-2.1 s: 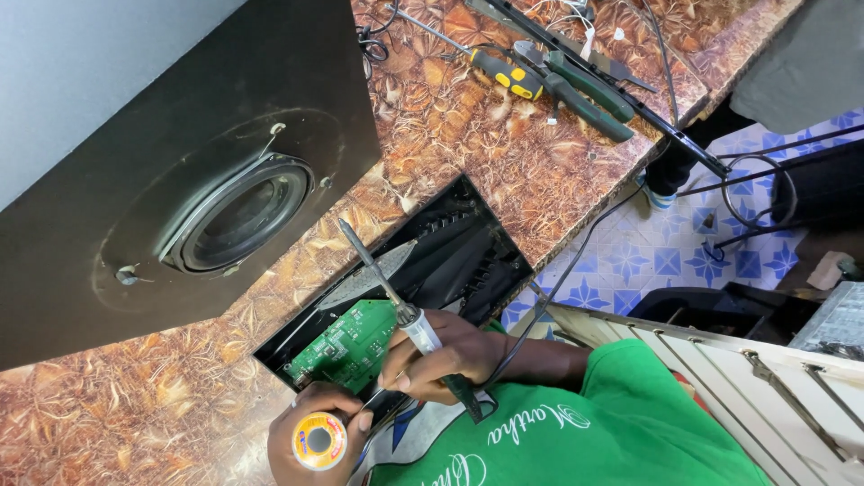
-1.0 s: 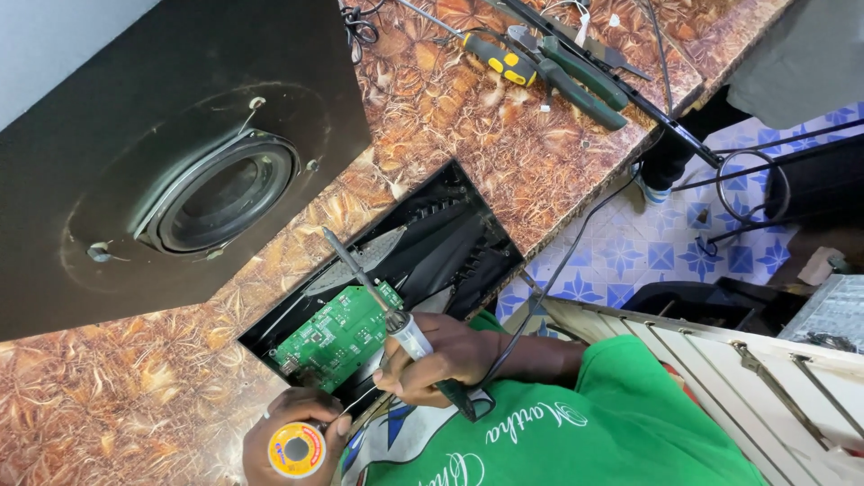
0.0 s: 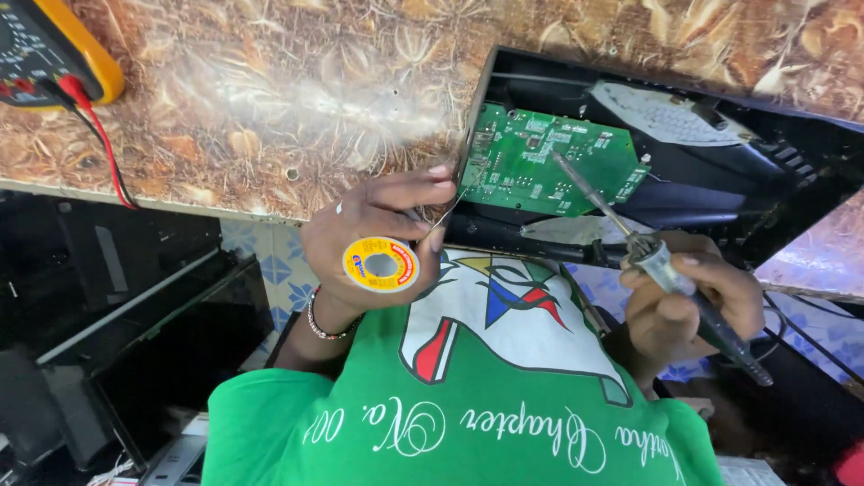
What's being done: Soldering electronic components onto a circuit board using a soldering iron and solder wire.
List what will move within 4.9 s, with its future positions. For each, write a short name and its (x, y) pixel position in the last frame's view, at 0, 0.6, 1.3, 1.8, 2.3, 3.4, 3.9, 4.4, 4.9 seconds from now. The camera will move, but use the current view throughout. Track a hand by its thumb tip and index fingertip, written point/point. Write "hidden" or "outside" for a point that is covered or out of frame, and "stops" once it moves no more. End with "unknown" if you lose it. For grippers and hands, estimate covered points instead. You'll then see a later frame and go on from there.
soldering iron: (657, 266) (629, 235) (625, 234) (624, 233) (634, 238) (628, 232) stops
black plastic panel with green circuit board: (641, 169) (598, 167) stops
right hand: (677, 305)/(688, 266) (648, 270)/(664, 233) (637, 267)/(658, 228) (636, 265)/(654, 226) (647, 271)/(668, 234) (638, 257)/(658, 223) (639, 260)/(659, 225) (636, 256)/(654, 221) (632, 256)/(652, 221)

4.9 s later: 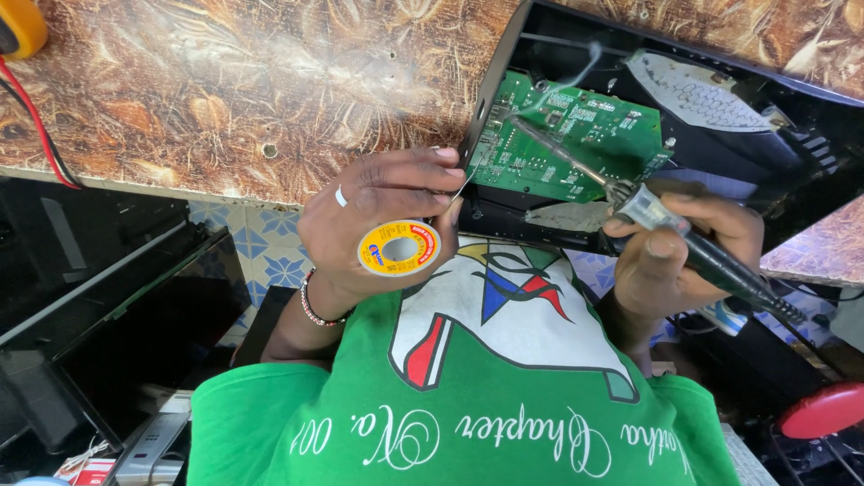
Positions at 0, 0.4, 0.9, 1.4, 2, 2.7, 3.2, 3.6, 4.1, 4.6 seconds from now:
soldering iron: (651, 213) (651, 211) (663, 215) (692, 212) (680, 199) (698, 211) (678, 206) (672, 205) stops
solder wire spool with yellow label: (400, 248) (386, 261) (399, 255) (411, 254) (415, 251) (406, 260) (415, 254) stops
left hand: (463, 198)/(441, 205) (459, 211)/(432, 218) (464, 208)/(444, 211) (472, 207)/(456, 211) (476, 206)/(454, 207) (473, 212)/(447, 218) (475, 209)/(456, 212) stops
right hand: (665, 245)/(680, 204) (664, 243)/(681, 205) (679, 247)/(698, 211) (722, 256)/(732, 205) (700, 238)/(711, 187) (723, 252)/(737, 209) (701, 244)/(714, 203) (689, 243)/(706, 195) stops

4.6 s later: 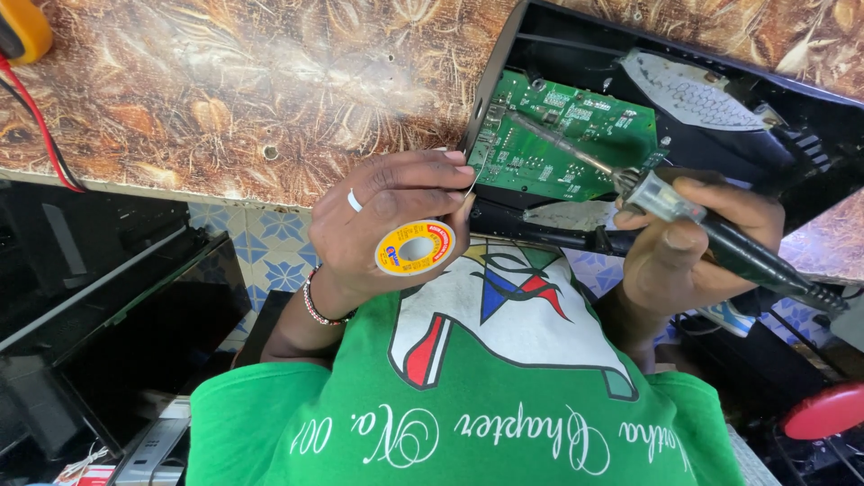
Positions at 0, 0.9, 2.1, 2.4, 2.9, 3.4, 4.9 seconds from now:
soldering iron: (666, 201) (666, 202) (682, 218) (711, 240) (768, 219) (667, 221) (654, 213)
solder wire spool with yellow label: (416, 248) (416, 250) (349, 167) (352, 161) (376, 179) (373, 167) (370, 168)
black plastic panel with green circuit board: (643, 140) (643, 142) (639, 150) (641, 156) (671, 154) (650, 148) (647, 147)
left hand: (472, 201)/(455, 202) (472, 202)/(455, 203) (386, 162)/(380, 152) (392, 163)/(386, 154) (438, 178)/(422, 165) (434, 171)/(422, 157) (430, 173)/(421, 160)
right hand: (683, 238)/(700, 193) (683, 237)/(697, 191) (704, 254)/(720, 213) (739, 285)/(751, 245) (751, 279)/(795, 239) (679, 251)/(705, 218) (664, 238)/(680, 200)

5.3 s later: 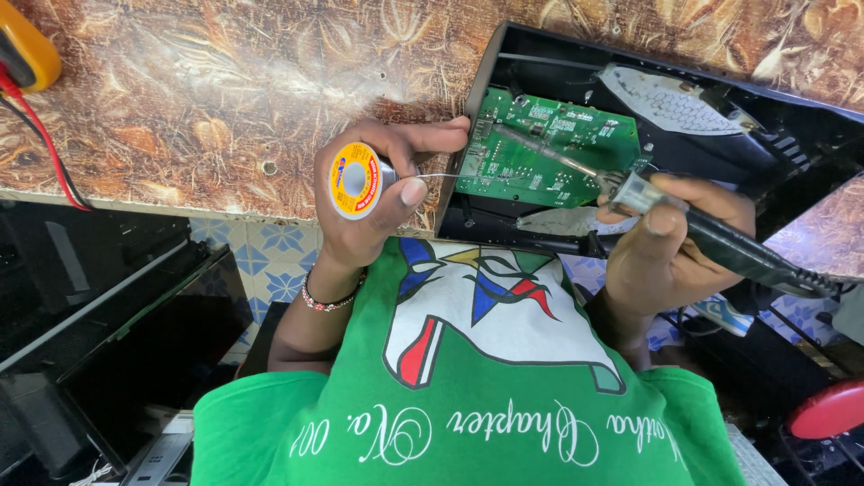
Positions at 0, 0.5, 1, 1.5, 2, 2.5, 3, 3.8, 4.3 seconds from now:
soldering iron: (648, 201) (648, 212) (735, 254) (721, 239) (710, 234) (731, 256) (671, 237) (645, 224) (645, 222)
solder wire spool with yellow label: (360, 180) (361, 180) (319, 179) (271, 149) (278, 125) stops
black plastic panel with green circuit board: (629, 153) (628, 155) (640, 163) (640, 163) (640, 163) (635, 164) (652, 158) (626, 167) (626, 168)
left hand: (419, 184)/(408, 169) (419, 184)/(411, 171) (377, 171)/(373, 158) (334, 104)/(311, 96) (344, 113)/(282, 67) (493, 131)/(468, 51) (483, 133)/(505, 87) (480, 144)/(498, 77) (482, 143)/(495, 77)
right hand: (667, 219)/(673, 188) (666, 235)/(679, 204) (768, 295)/(777, 253) (754, 272)/(761, 238) (744, 255)/(702, 212) (721, 274)/(733, 233) (694, 267)/(690, 224) (658, 242)/(675, 213) (655, 240)/(677, 212)

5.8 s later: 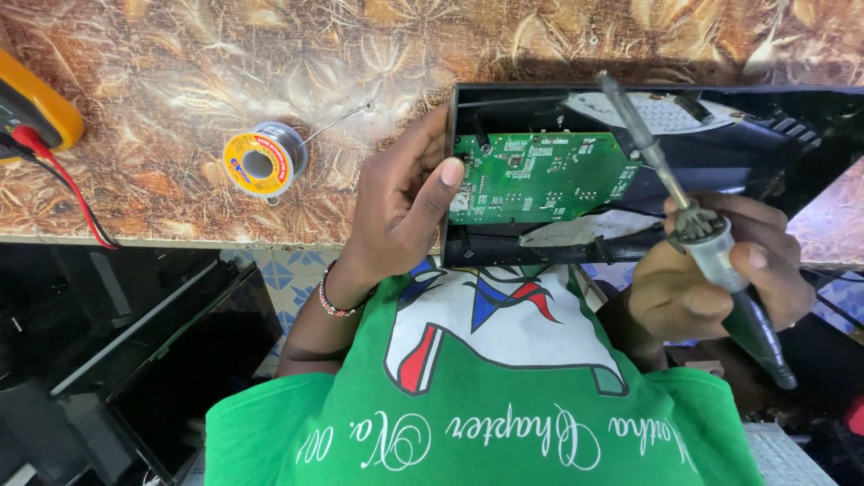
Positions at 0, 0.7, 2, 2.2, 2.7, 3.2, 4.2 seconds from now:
soldering iron: (703, 238) (631, 256) (664, 256) (721, 242) (636, 263) (615, 247) (616, 247)
black plastic panel with green circuit board: (624, 175) (609, 178) stops
right hand: (721, 299)/(746, 250) (646, 281)/(638, 242) (688, 292)/(691, 246) (714, 300)/(749, 267) (658, 283)/(652, 249) (631, 274)/(624, 233) (633, 274)/(623, 233)

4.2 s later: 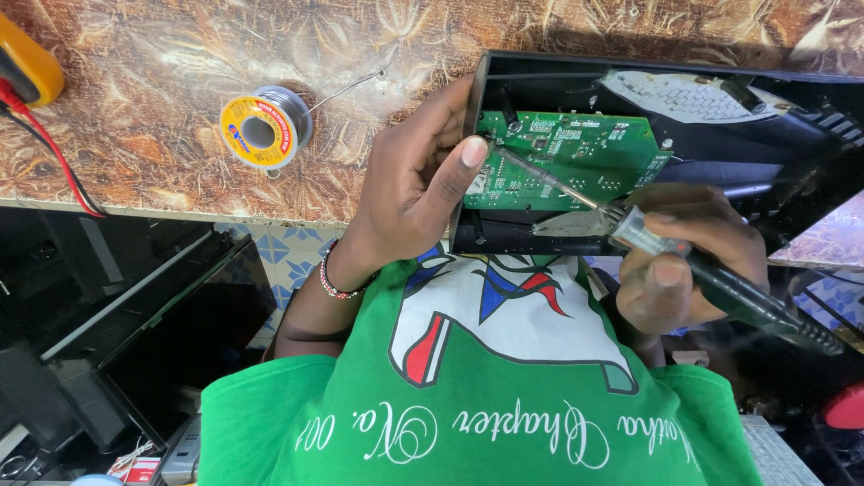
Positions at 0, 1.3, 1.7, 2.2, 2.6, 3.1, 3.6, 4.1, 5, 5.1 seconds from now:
soldering iron: (649, 236) (671, 241) (669, 235) (651, 236) (653, 237) (652, 236) (653, 236) (668, 238) (759, 219) (740, 244)
right hand: (668, 266)/(656, 222) (694, 267)/(680, 223) (686, 260)/(678, 219) (666, 263)/(661, 221) (669, 264)/(664, 222) (667, 264)/(660, 223) (668, 263)/(662, 220) (685, 267)/(672, 223) (759, 285)/(806, 237) (776, 300)/(784, 243)

